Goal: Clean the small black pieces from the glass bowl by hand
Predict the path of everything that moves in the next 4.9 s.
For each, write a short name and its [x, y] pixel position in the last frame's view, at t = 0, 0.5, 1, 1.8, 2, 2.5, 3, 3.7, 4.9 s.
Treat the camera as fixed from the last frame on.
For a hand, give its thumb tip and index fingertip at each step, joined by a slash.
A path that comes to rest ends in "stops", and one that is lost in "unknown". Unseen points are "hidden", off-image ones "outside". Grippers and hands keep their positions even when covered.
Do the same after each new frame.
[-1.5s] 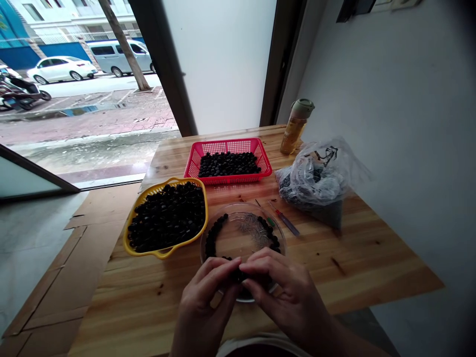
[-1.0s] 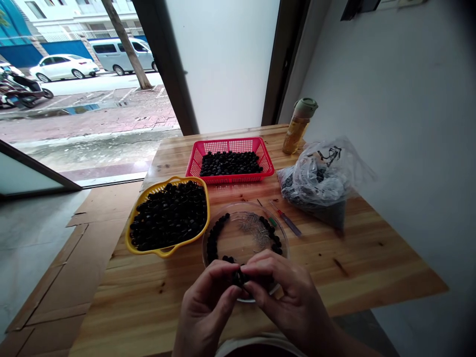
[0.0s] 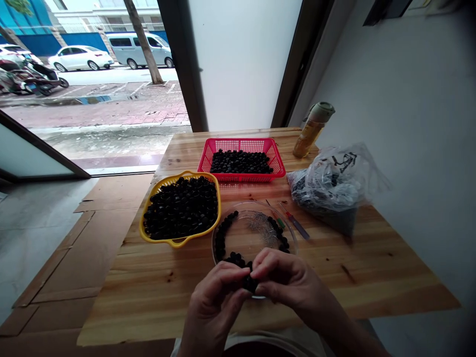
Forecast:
small black plastic piece: [251, 283] [252, 290] [249, 283] [248, 288] [247, 290] [247, 290] [248, 289] [256, 306] [252, 304]
left hand: [248, 287]/[252, 277] [250, 292]/[255, 283] [248, 289]/[250, 281] [245, 292]/[249, 283] [245, 295]/[248, 283] [246, 296]/[250, 285] [246, 294]/[249, 284] [251, 314]/[259, 302] [247, 311]/[256, 299]
right hand: [254, 293]/[254, 283] [257, 301]/[260, 285] [252, 293]/[253, 280] [250, 296]/[253, 291] [250, 297]/[250, 292] [252, 299]/[250, 294] [252, 296]/[253, 292] [265, 333]/[251, 305] [260, 314]/[251, 304]

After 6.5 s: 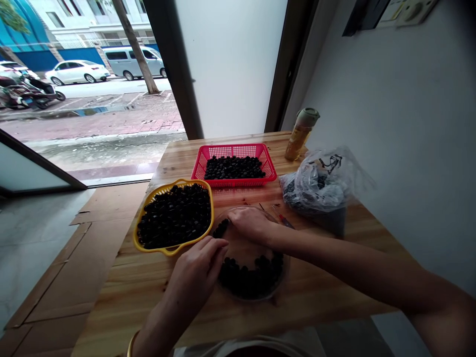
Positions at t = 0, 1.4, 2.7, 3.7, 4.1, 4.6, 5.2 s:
small black plastic piece: hidden [264, 255] [253, 270] [251, 285] [251, 284] [267, 264] [266, 252]
left hand: [222, 248]/[229, 248] [248, 253]/[251, 260] [249, 266]/[246, 272] [243, 288]/[240, 289] [249, 295]/[245, 284] [205, 218]/[206, 217] [240, 262]/[242, 262]
right hand: [235, 218]/[227, 221] [268, 255]/[262, 239] [253, 276]/[252, 260] [252, 300]/[253, 283] [254, 292]/[253, 278] [271, 268]/[266, 264] [270, 255]/[265, 251]

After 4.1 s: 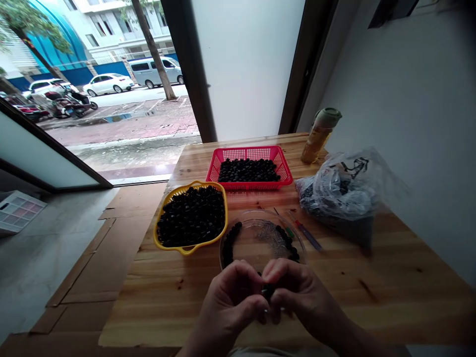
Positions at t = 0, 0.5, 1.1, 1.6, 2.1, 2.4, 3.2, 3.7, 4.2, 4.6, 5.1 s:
small black plastic piece: [268, 292] [284, 272] [283, 259] [281, 261] [267, 275] [263, 274] [261, 276] [255, 277] [252, 280] [253, 290] [250, 293]
small black plastic piece: hidden hidden hidden [265, 270] [256, 274] [253, 275] [252, 276] [249, 275] [248, 279] [249, 289] [247, 293]
left hand: [266, 302]/[261, 291] [219, 219]/[220, 218] [255, 267]/[257, 267] [269, 270]/[276, 263] [255, 278]/[254, 267] [251, 278]/[254, 269] [251, 278]/[252, 269] [247, 278]/[249, 269] [246, 284]/[247, 272] [247, 293]/[249, 283] [244, 298]/[247, 283]
right hand: [270, 299]/[270, 285] [289, 277]/[283, 271] [288, 262]/[282, 258] [285, 265]/[280, 259] [270, 286]/[270, 275] [266, 283]/[267, 273] [261, 282]/[261, 277] [261, 285]/[258, 281] [255, 288]/[251, 282] [251, 301]/[254, 293] [250, 302]/[254, 297]

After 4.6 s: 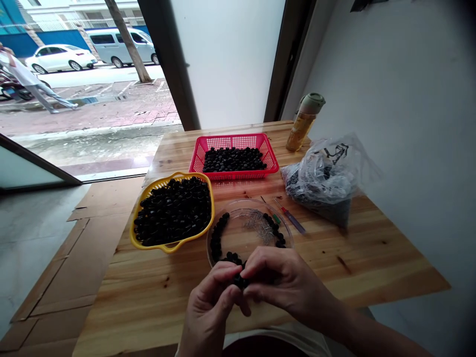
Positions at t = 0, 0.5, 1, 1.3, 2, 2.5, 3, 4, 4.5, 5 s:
small black plastic piece: [242, 282] [239, 286] [241, 291] [242, 297] [248, 309] [242, 308] [238, 247] hidden hidden hidden
small black plastic piece: [238, 282] [236, 286] [237, 291] [239, 297] [244, 309] [239, 308] [237, 247] hidden hidden hidden
small black plastic piece: hidden hidden hidden hidden hidden hidden hidden [235, 213] [236, 216] [277, 227]
left hand: [236, 286]/[237, 276] [233, 292]/[235, 275] [234, 296]/[236, 285] [238, 300]/[243, 291] [239, 316]/[245, 302] [231, 315]/[238, 303] [221, 274]/[219, 243] [205, 264]/[213, 264] [213, 255]/[220, 258] [247, 236]/[248, 236]
right hand: [240, 294]/[243, 285] [239, 295]/[243, 289] [242, 319]/[249, 295] [242, 319]/[249, 295] [253, 336]/[245, 306] [243, 338]/[236, 306] [239, 248]/[233, 247] [241, 228]/[238, 227] [238, 219]/[237, 221] [281, 228]/[269, 226]

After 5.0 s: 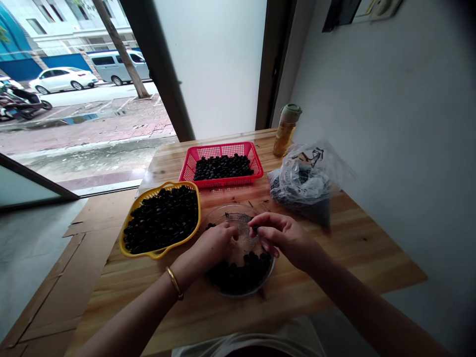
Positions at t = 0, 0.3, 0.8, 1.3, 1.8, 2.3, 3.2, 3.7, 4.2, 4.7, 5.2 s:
small black plastic piece: [254, 229] [261, 234] [254, 244] [239, 250] [235, 252] [234, 255] [235, 254] [233, 252] [232, 256] [227, 265] [234, 259]
small black plastic piece: hidden hidden hidden hidden hidden hidden hidden hidden [176, 225] [212, 265] [218, 270]
left hand: [235, 241]/[237, 241] [232, 238]/[233, 243] [238, 250]/[235, 248] [233, 249]/[234, 253] [230, 251]/[231, 254] [225, 257]/[229, 258] [179, 226]/[187, 225] [182, 226]/[188, 226] [180, 229]/[182, 227] [210, 269]/[212, 258] [217, 276]/[228, 262]
right hand: [257, 230]/[249, 228] [263, 240]/[258, 233] [252, 251]/[248, 243] [239, 253]/[239, 249] [237, 251]/[236, 252] [236, 254]/[232, 253] [237, 253]/[236, 249] [235, 255]/[231, 251] [233, 259]/[231, 254] [226, 269]/[224, 263] [234, 264]/[230, 258]

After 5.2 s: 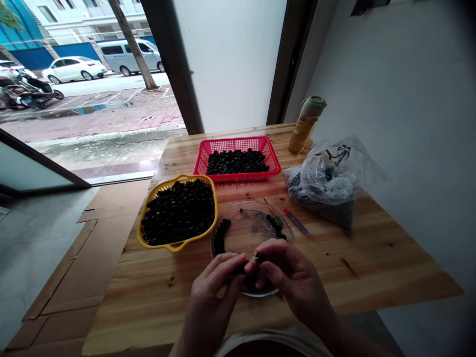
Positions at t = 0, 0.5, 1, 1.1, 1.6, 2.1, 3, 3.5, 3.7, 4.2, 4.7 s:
small black plastic piece: [260, 258] [255, 254] [256, 260] [256, 261] [257, 259] [250, 264] [245, 268] [247, 272] [248, 271] [246, 273] [249, 281]
small black plastic piece: [241, 268] [238, 267] [242, 266] [243, 264] [242, 264] [240, 264] [239, 267] [242, 271] [243, 270] [242, 272] [245, 280]
left hand: [239, 273]/[252, 260] [238, 271]/[240, 256] [238, 272]/[241, 259] [239, 270]/[241, 258] [241, 269]/[242, 257] [237, 269]/[238, 258] [239, 271]/[241, 262] [243, 274]/[245, 266] [242, 274]/[245, 266] [240, 274]/[241, 265] [243, 285]/[247, 276]
right hand: [260, 263]/[254, 256] [255, 255]/[253, 251] [256, 266]/[253, 257] [255, 268]/[252, 260] [259, 265]/[258, 254] [255, 268]/[250, 261] [248, 270]/[240, 266] [248, 278]/[244, 269] [248, 279]/[241, 266] [246, 281]/[241, 268] [253, 288]/[250, 263]

